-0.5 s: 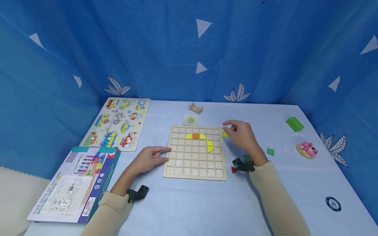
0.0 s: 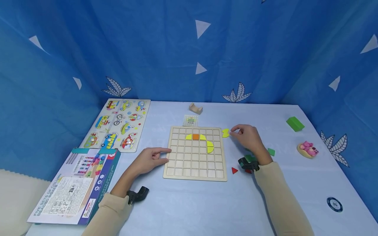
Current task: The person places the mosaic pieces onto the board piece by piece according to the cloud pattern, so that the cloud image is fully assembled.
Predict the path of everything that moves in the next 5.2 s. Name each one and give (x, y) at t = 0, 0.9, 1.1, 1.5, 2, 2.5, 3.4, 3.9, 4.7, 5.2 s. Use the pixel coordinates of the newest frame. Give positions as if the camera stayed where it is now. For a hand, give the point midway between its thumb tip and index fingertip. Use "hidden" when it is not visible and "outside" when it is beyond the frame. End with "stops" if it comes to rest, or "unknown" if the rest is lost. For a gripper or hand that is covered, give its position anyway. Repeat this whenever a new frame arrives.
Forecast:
yellow quarter-circle tile: (226, 136) (226, 138) (226, 138) (226, 138) (227, 137) (215, 140) (190, 146) (185, 144) (182, 143) (182, 142)
right hand: (231, 133) (228, 139) (228, 140) (228, 140) (228, 140) (215, 144) (191, 150) (184, 148) (181, 144) (181, 143)

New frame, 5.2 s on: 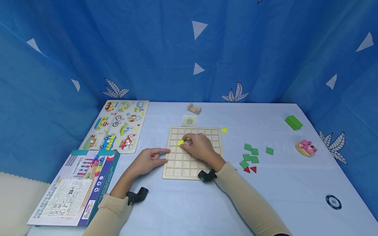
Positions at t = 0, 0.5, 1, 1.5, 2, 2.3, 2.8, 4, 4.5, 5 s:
right hand: (180, 144) (180, 143) (193, 132) (224, 125) (227, 128) stops

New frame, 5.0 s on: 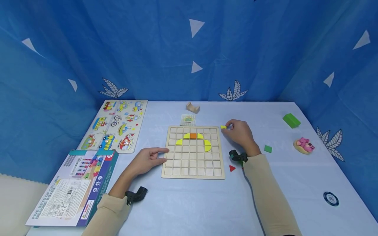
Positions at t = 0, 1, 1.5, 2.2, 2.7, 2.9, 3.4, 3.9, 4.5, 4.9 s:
yellow quarter-circle tile: (223, 127) (194, 137) (185, 144) (179, 147) stops
right hand: (225, 129) (194, 139) (185, 147) (178, 150) (177, 149) (177, 149) (178, 149) (194, 148) (244, 147) (273, 149)

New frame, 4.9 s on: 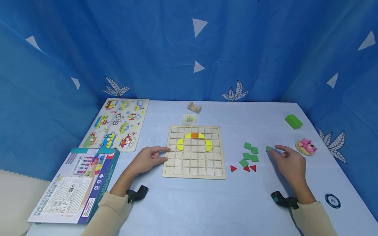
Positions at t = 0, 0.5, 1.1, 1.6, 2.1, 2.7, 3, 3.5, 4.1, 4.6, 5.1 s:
green square tile: (269, 149) (269, 149) (269, 149) (268, 149) (261, 146) (232, 141) (218, 142) (202, 141) (189, 138) (188, 140) (187, 141)
right hand: (275, 150) (273, 151) (273, 152) (272, 152) (264, 148) (234, 144) (219, 143) (203, 142) (189, 139) (188, 141) (187, 142)

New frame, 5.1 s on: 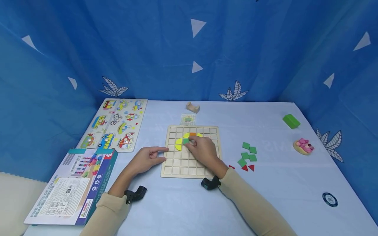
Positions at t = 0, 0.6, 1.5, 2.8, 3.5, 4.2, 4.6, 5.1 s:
right hand: (186, 142) (186, 140) (222, 147) (256, 151) (258, 151) (258, 152) (257, 152) (254, 149)

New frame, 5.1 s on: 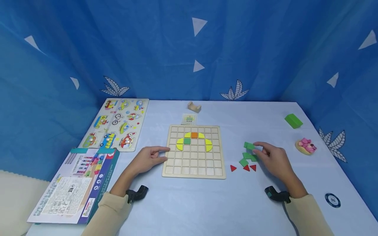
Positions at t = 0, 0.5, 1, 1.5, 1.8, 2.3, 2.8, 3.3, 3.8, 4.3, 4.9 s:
green square tile: (250, 146) (236, 142) (215, 140) (201, 139) (197, 139) (194, 141) stops
right hand: (255, 149) (239, 145) (218, 142) (204, 141) (198, 141) (196, 141) (198, 138) (219, 139) (252, 144) (252, 147) (252, 148)

